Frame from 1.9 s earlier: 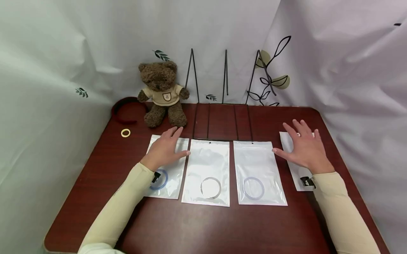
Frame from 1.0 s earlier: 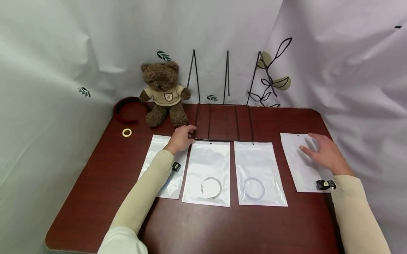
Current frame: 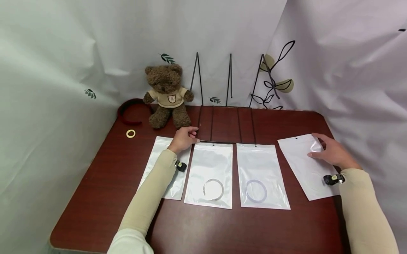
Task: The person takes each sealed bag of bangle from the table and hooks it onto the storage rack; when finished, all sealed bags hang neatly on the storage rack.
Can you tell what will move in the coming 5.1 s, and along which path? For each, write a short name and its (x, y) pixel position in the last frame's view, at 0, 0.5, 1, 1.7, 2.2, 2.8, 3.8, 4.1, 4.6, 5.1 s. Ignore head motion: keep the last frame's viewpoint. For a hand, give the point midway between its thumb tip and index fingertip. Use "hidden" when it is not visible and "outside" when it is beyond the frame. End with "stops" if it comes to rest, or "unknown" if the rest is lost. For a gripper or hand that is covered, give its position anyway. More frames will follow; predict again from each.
sealed bag with white bangle: (310, 167) (313, 161) (314, 148) (293, 130) (278, 123) (270, 114) (264, 91) (263, 87) stops
right hand: (310, 145) (319, 134) (326, 122) (313, 111) (297, 103) (288, 96) (278, 69) (277, 66) (283, 71) (278, 104)

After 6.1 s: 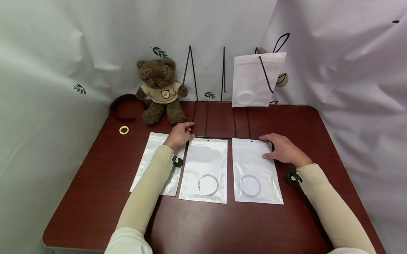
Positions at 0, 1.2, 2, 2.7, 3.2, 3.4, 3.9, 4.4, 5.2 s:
sealed bag with lavender bangle: (256, 170) (256, 157) (247, 135) (226, 116) (222, 103) (223, 95) (224, 85) stops
right hand: (260, 149) (264, 130) (257, 116) (236, 93) (234, 80) (234, 72) (234, 60) (244, 69) (251, 117)

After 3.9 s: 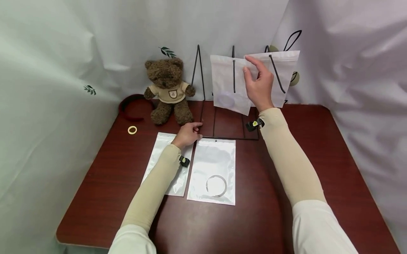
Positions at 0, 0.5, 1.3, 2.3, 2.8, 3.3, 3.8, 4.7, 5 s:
sealed bag with thin metallic bangle: (213, 171) (213, 171) (213, 171) (213, 171) (213, 171) (214, 173) (213, 171) (211, 155) (212, 146)
left hand: (200, 129) (200, 129) (200, 129) (199, 130) (199, 141) (200, 148) (202, 145) (198, 129) (196, 123)
right hand: (244, 59) (254, 68) (260, 117) (255, 132) unknown

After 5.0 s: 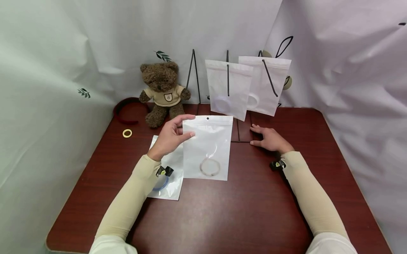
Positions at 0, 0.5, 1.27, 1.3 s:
sealed bag with thin metallic bangle: (207, 148) (198, 130) (186, 113) (187, 112)
left hand: (191, 125) (181, 115) (167, 95) (167, 94)

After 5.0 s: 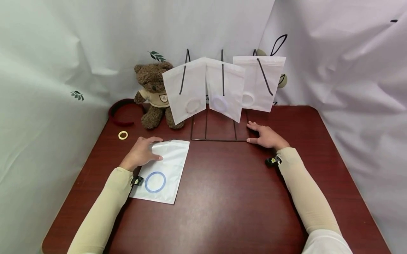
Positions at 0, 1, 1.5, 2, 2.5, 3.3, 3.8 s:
sealed bag with blue bangle: (162, 171) (165, 167) (180, 163) (198, 148) (213, 130) (221, 109) (222, 102)
left hand: (157, 150) (161, 140) (169, 137) (184, 129) (198, 114) (205, 93) (208, 81)

